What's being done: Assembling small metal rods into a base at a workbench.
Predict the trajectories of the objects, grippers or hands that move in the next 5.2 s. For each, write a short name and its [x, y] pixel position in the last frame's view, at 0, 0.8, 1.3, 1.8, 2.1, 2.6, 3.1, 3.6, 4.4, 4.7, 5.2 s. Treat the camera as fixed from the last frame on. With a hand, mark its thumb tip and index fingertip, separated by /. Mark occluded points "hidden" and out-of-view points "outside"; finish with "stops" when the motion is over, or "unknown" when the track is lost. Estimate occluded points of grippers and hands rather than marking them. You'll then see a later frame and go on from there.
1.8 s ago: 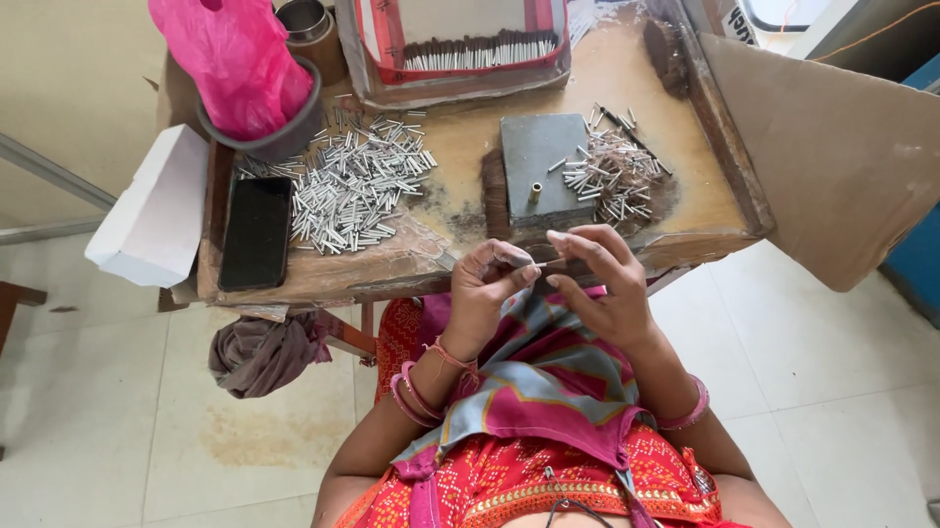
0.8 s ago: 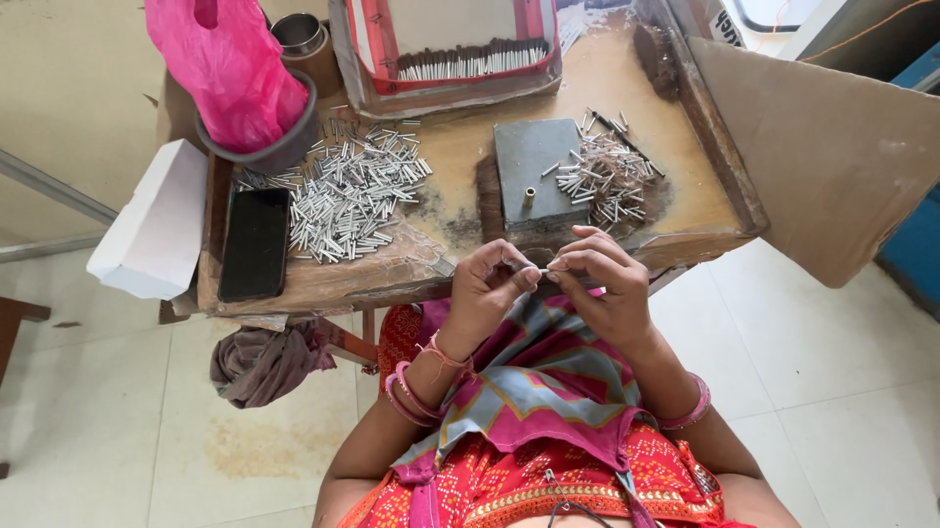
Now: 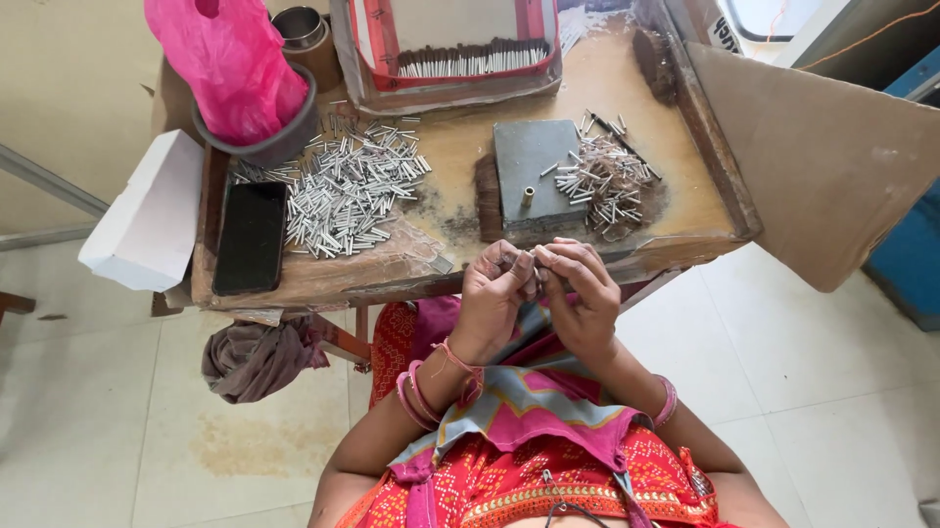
small silver metal ferrule: [533, 260] [560, 166] hidden hidden hidden hidden hidden hidden hidden hidden hidden
small silver metal ferrule: hidden hidden hidden hidden hidden hidden hidden hidden [531, 247] [540, 264] [538, 267]
tuft of brown bristles: hidden hidden hidden hidden hidden [527, 233] [526, 254] [540, 249] [539, 249] [544, 269] [548, 269]
left hand: [530, 256]/[525, 267] [499, 179]/[488, 166] [455, 149]/[485, 146] [475, 214]/[474, 202] [485, 218]/[482, 205] [513, 247]/[512, 217] [520, 247]/[518, 247] [419, 211]/[428, 198] [531, 255]/[534, 243] [528, 271]/[534, 254] [530, 279]/[540, 272]
right hand: [543, 267]/[545, 257] [556, 166]/[556, 159] [525, 198]/[519, 186] [494, 219]/[493, 208] [496, 217]/[496, 208] [535, 232]/[534, 233] [531, 266]/[531, 245] [540, 250]/[538, 246] [557, 245]/[551, 245] [558, 258]/[552, 259] [558, 275]/[555, 265]

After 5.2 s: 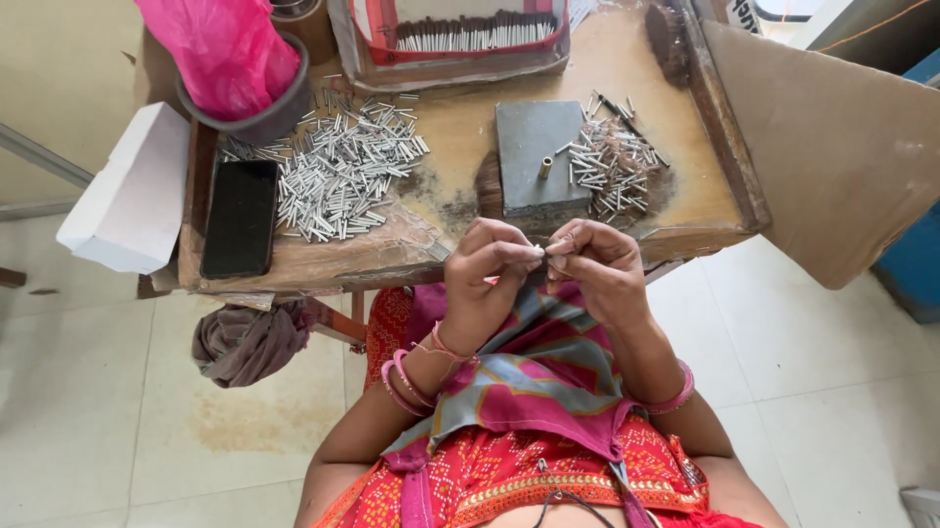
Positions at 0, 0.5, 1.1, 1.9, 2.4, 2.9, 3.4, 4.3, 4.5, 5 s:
small silver metal ferrule: [536, 252] [539, 257] [538, 258] [546, 261] [549, 250] [588, 150] hidden hidden hidden hidden
left hand: [528, 265]/[538, 258] [538, 267]/[524, 260] [533, 264]/[521, 258] [544, 264]/[532, 259] [545, 253]/[541, 262] [501, 238]/[492, 213] [462, 194]/[454, 168] [464, 184]/[471, 157] [477, 188]/[476, 168] [490, 192]/[486, 180]
right hand: [557, 261]/[555, 250] [562, 261]/[560, 254] [555, 266]/[555, 242] [563, 261]/[563, 253] [554, 260]/[554, 250] [582, 177]/[582, 172] [492, 221]/[488, 205] [492, 187]/[492, 181] [492, 187]/[494, 181] [513, 238]/[511, 229]

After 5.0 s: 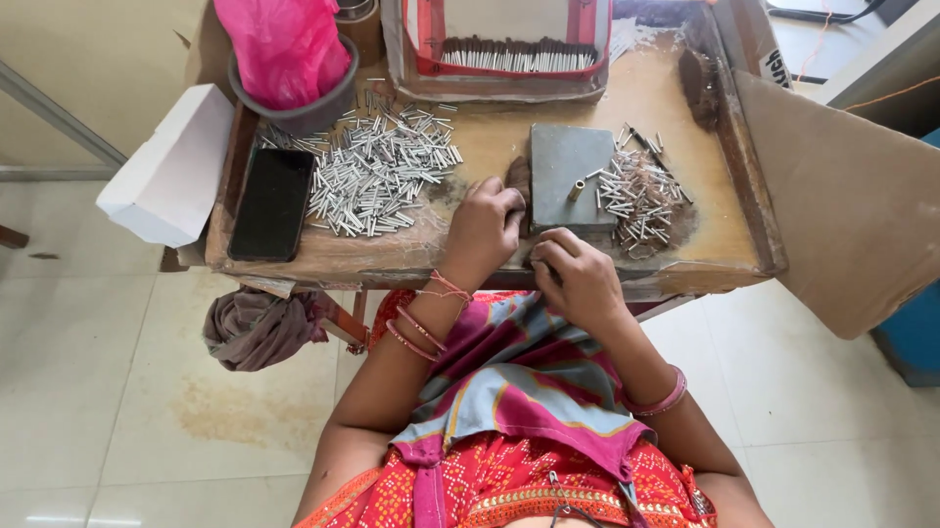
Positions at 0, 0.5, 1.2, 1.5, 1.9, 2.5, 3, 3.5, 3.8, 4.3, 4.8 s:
small silver metal ferrule: hidden hidden hidden hidden hidden [556, 258] [563, 287] [563, 281] [565, 285] [562, 287] [568, 292]
tuft of brown bristles: hidden hidden [545, 266] [545, 274] [561, 262] [559, 260] [564, 271] [569, 283] [572, 288] [569, 289] [578, 296]
left hand: [519, 212]/[517, 201] [506, 210]/[506, 162] [536, 263]/[537, 258] [539, 270]/[538, 271] [428, 192]/[439, 174] [536, 262]/[547, 252] [555, 293]/[564, 276] [555, 290]/[560, 286] [560, 293]/[548, 286] [556, 292]/[544, 286] [560, 295]/[554, 288]
right hand: [539, 260]/[539, 251] [538, 269]/[537, 263] [542, 295]/[539, 289] [555, 282]/[556, 269] [562, 263]/[564, 260] [565, 263]/[564, 260] [581, 279]/[574, 275] [585, 289]/[583, 284] [589, 290]/[589, 286] [581, 293]/[580, 285] [584, 296]/[583, 281]

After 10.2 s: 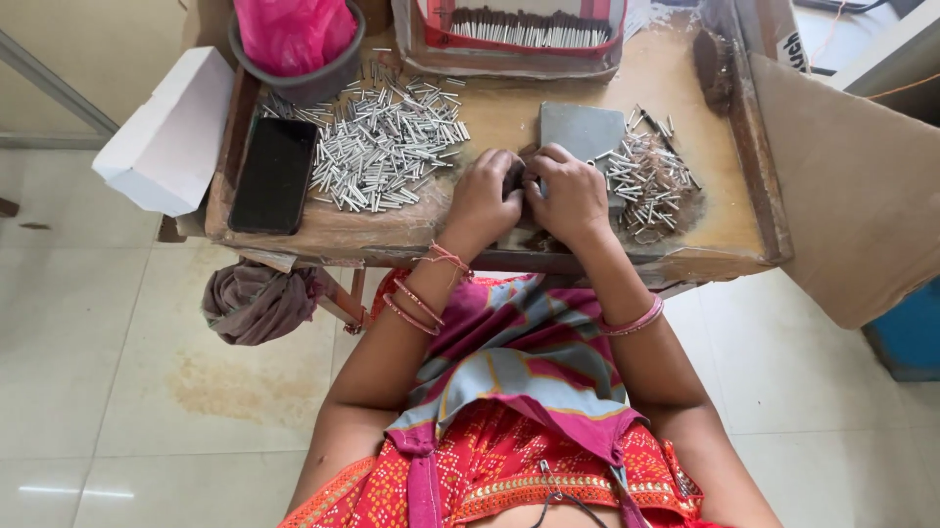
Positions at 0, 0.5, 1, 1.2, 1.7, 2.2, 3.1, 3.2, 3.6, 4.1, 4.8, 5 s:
tuft of brown bristles: hidden [559, 214] [560, 239] [568, 242] [536, 223] hidden hidden hidden [608, 223] [607, 230] [603, 226] [566, 219]
left hand: [512, 186]/[512, 164] [537, 213]/[540, 186] [552, 233]/[554, 227] [556, 242]/[556, 235] [471, 214]/[472, 208] [528, 237]/[532, 237] [543, 239]/[542, 229] [529, 238]/[528, 223] [520, 224]/[505, 178] [509, 189]/[504, 172] [487, 203]/[500, 175] [484, 225]/[496, 170]
right hand: [527, 179]/[525, 170] [576, 202]/[575, 198] [555, 280]/[555, 270] [572, 252]/[580, 229] [539, 237]/[542, 226] [531, 275]/[533, 257] unknown

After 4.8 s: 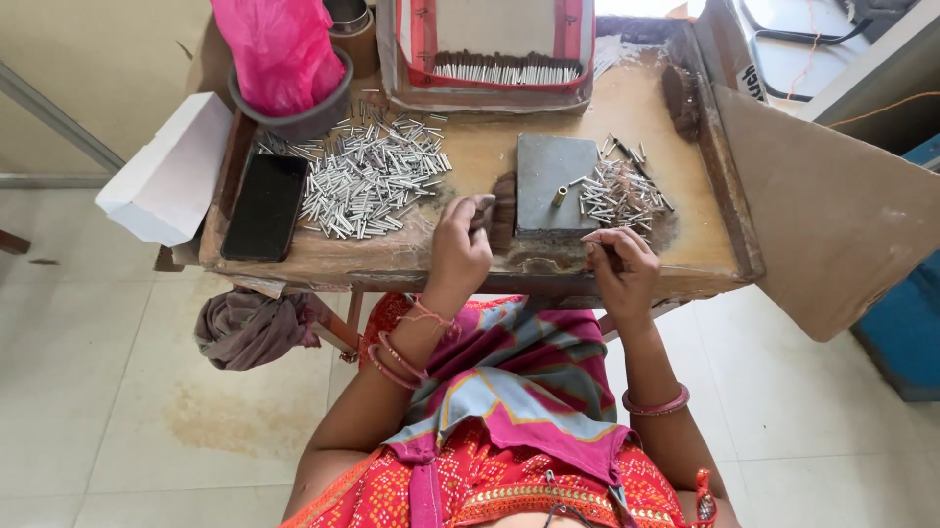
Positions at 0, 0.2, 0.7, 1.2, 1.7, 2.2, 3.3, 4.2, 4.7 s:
small brass tube: [558, 197] [558, 197] [558, 197] [558, 197] [558, 197] [558, 197] hidden [532, 215] [533, 218]
tuft of brown bristles: [589, 245] [554, 238] [546, 244] [538, 250] [530, 256] [556, 260] [531, 215] [553, 210] hidden
left hand: [481, 226]/[493, 201] [479, 247]/[490, 196] [472, 225]/[487, 209] [499, 231]/[495, 220] [525, 258]/[527, 252] [555, 253]/[557, 256] [541, 224]/[535, 209] [543, 229]/[533, 206] [535, 239]/[530, 239]
right hand: [590, 242]/[590, 239] [562, 235]/[560, 229] [508, 228]/[504, 222] [510, 225]/[514, 214] [537, 263]/[533, 269] [568, 263]/[567, 253] [547, 212]/[546, 202] [554, 206]/[557, 205] [588, 231]/[581, 234]

